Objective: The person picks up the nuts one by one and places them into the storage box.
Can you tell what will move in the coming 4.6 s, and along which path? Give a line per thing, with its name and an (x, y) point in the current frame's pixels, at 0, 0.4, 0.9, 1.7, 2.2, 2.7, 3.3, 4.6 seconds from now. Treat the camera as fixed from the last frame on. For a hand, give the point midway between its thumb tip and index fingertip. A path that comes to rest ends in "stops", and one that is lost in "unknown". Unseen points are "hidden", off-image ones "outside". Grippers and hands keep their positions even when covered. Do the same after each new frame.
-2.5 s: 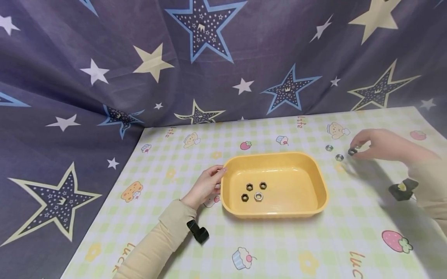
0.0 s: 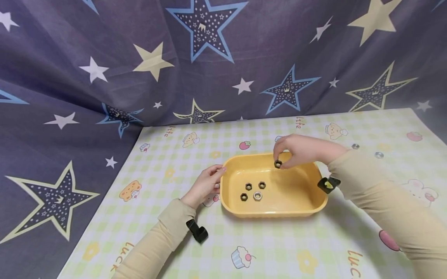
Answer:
black hex nut: (278, 164) (267, 168) (263, 175) (265, 183) (272, 181) stops
right hand: (272, 164) (262, 169) (258, 174) (258, 184) (267, 182) stops

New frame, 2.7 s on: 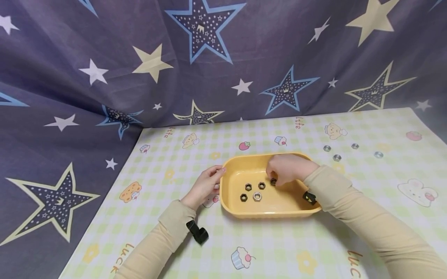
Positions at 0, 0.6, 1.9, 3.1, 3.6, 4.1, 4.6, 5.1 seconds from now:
right hand: (271, 181) (272, 180) (269, 180) (293, 156) (312, 160) (327, 158) (333, 155) (332, 156)

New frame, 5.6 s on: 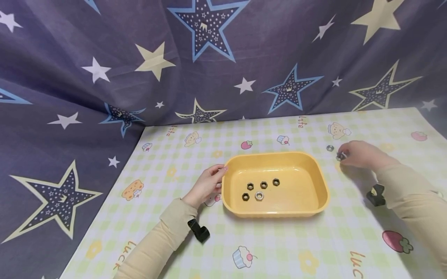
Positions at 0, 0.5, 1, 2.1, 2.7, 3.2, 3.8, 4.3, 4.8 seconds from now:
silver hex nut: (341, 157) (341, 157) (340, 157) (341, 157) (340, 157) (339, 159) (337, 156) (335, 153) (332, 148)
right hand: (333, 159) (333, 160) (332, 160) (332, 160) (331, 160) (333, 159) (331, 156) (328, 154) (325, 151)

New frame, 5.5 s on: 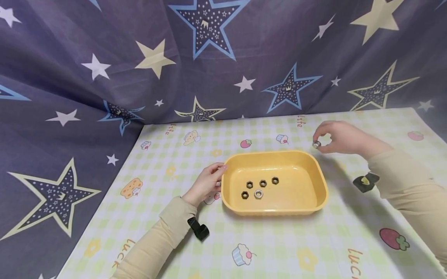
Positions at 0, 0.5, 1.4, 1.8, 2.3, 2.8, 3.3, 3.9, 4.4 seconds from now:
silver hex nut: (316, 144) (299, 147) (261, 168) (259, 178) (265, 183) (268, 185) (270, 189) stops
right hand: (309, 145) (293, 148) (256, 169) (254, 179) (261, 186) (265, 187) (266, 191) stops

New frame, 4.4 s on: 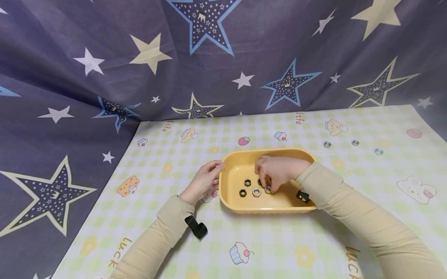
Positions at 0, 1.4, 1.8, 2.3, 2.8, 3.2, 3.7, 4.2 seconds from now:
right hand: (264, 191) (254, 173) (265, 165) (286, 156) (303, 155) (315, 159) (336, 160) (354, 153)

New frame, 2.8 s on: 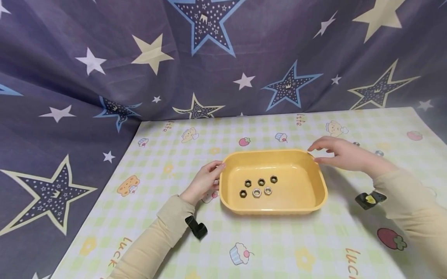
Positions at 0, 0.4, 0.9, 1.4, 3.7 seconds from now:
right hand: (303, 156) (315, 160) (337, 161) (355, 154) unknown

